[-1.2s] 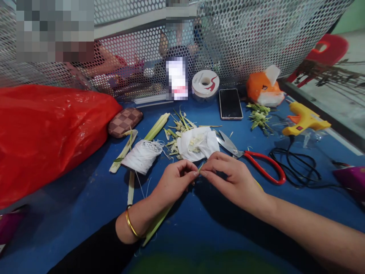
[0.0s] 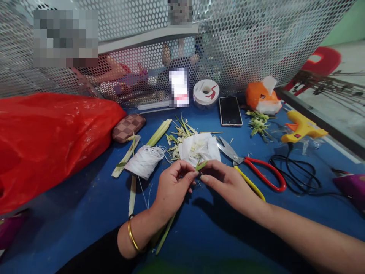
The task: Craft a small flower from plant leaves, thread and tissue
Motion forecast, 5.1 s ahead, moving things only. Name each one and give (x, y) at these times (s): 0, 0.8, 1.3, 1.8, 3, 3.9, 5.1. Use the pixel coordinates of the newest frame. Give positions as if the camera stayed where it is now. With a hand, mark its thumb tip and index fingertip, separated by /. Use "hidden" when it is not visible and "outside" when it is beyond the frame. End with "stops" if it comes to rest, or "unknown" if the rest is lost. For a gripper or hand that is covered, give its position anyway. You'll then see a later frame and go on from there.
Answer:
bunch of long green leaf strips: (173, 217) (201, 172) (185, 202) (184, 204) (171, 226) (215, 186) (204, 170)
length of thin white thread: (198, 177) (199, 178) (199, 174) (204, 181) (198, 182) (207, 183) (198, 179)
left hand: (198, 171)/(194, 174) (200, 175)/(197, 180) (200, 170)/(196, 175) (205, 178)/(202, 178) (199, 175)/(199, 175) (204, 188)/(207, 192) (194, 174)/(197, 176)
right hand: (200, 176)/(199, 174) (201, 177)/(202, 176) (203, 172)/(204, 178) (203, 172)/(204, 177) (209, 185)/(207, 195) (204, 175)/(208, 182) (204, 189)/(207, 200)

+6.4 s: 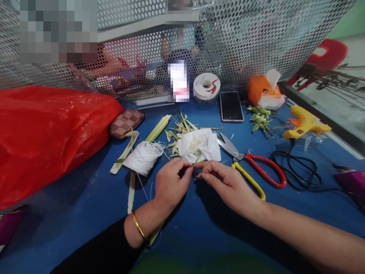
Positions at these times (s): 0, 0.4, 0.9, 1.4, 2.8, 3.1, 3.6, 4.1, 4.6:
bunch of long green leaf strips: (158, 231) (155, 237) (171, 207) (171, 207) (176, 202) (176, 202) (176, 203) (176, 201) (177, 199)
length of thin white thread: (195, 174) (198, 172) (197, 171) (198, 173) (200, 168) (201, 168) (200, 168) (198, 170) (196, 172)
left hand: (190, 168)/(193, 170) (192, 169)/(194, 171) (192, 166)/(193, 169) (194, 170)/(195, 172) (198, 173)/(198, 173) stops
right hand: (204, 174)/(206, 181) (204, 174)/(207, 181) (203, 173)/(203, 180) (202, 173)/(205, 181) (201, 164)/(205, 170) (203, 164)/(206, 170) (202, 164)/(197, 160) (202, 169)/(201, 175) (200, 173)/(199, 177)

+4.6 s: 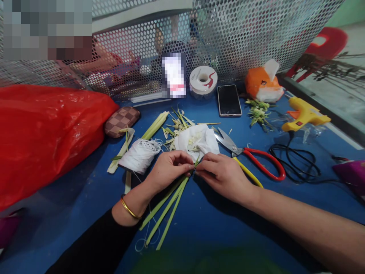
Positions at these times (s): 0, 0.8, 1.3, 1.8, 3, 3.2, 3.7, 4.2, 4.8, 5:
bunch of long green leaf strips: (175, 196) (174, 198) (173, 200) (177, 197) (177, 194) (176, 194) (173, 195) (168, 202) (175, 198) (175, 198)
length of thin white thread: (194, 168) (196, 165) (198, 163) (197, 161) (195, 162) (195, 162) (192, 161) (189, 166) (193, 171) (193, 167)
left hand: (195, 168)/(192, 165) (191, 165)/(195, 166) (194, 164)/(196, 166) (194, 164)/(198, 164) (188, 157)/(189, 160) (186, 156)/(186, 159) (182, 154)/(182, 157) (186, 159)/(186, 162) (193, 159)/(190, 164) (192, 161)/(190, 165)
right hand: (198, 170)/(197, 174) (201, 166)/(195, 162) (201, 167)/(192, 158) (201, 164)/(195, 156) (207, 165)/(203, 169) (208, 166)/(204, 171) (206, 168)/(202, 172) (200, 174)/(200, 181) (199, 171)/(199, 177) (200, 172)/(201, 177)

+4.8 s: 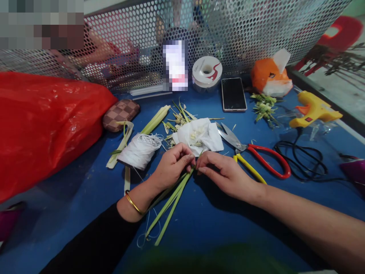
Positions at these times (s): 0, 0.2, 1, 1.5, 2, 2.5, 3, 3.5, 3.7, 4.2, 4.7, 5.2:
bunch of long green leaf strips: (176, 194) (176, 195) (175, 196) (173, 194) (171, 200) (169, 204) (172, 203) (174, 200) (174, 200) (173, 201) (173, 200) (173, 196)
left hand: (196, 155)/(191, 160) (194, 157)/(192, 161) (192, 159)/(191, 164) (189, 162)/(189, 166) (196, 166)/(194, 172) (198, 170)/(198, 178) (201, 173)/(200, 179) (200, 170)/(196, 170) (201, 172)/(197, 174) (198, 167)/(196, 171) (198, 165)/(195, 170) (199, 164)/(195, 165)
right hand: (201, 167)/(201, 173) (202, 168)/(204, 174) (202, 168)/(205, 174) (198, 169)/(202, 178) (199, 164)/(202, 171) (200, 168)/(199, 174) (200, 164)/(202, 169) (202, 161)/(207, 168) (202, 162)/(205, 169) (203, 159)/(201, 161) (200, 166)/(199, 168) (201, 169)/(199, 174)

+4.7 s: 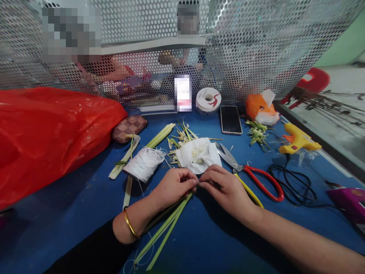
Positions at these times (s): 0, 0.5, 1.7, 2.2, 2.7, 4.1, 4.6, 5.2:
left hand: (199, 181)/(197, 186) (201, 180)/(197, 181) (199, 175)/(196, 183) (199, 174)/(195, 182) (202, 180)/(198, 185) (193, 185)/(199, 176) (192, 183)/(197, 174) (191, 181)/(197, 176)

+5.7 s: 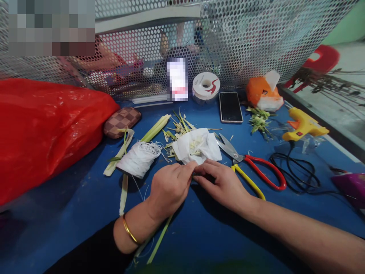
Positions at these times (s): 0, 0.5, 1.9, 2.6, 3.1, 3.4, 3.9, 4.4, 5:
bunch of long green leaf strips: (168, 221) (168, 223) (172, 207) (173, 205) (172, 202) (172, 203) (171, 205) (170, 210) (170, 208)
left hand: (192, 171)/(195, 164) (193, 173)/(198, 162) (191, 174)/(192, 177) (187, 170)/(189, 174) (180, 164)/(181, 168) (182, 165)/(183, 170) (189, 164)/(190, 172) (192, 173)/(190, 178) (182, 162)/(180, 166)
right hand: (198, 176)/(195, 178) (199, 174)/(195, 178) (199, 176)/(198, 180) (205, 178)/(203, 182) (207, 187)/(206, 190) (203, 186)/(199, 190) (202, 192)/(197, 197) (202, 190)/(202, 197) (204, 190)/(200, 193)

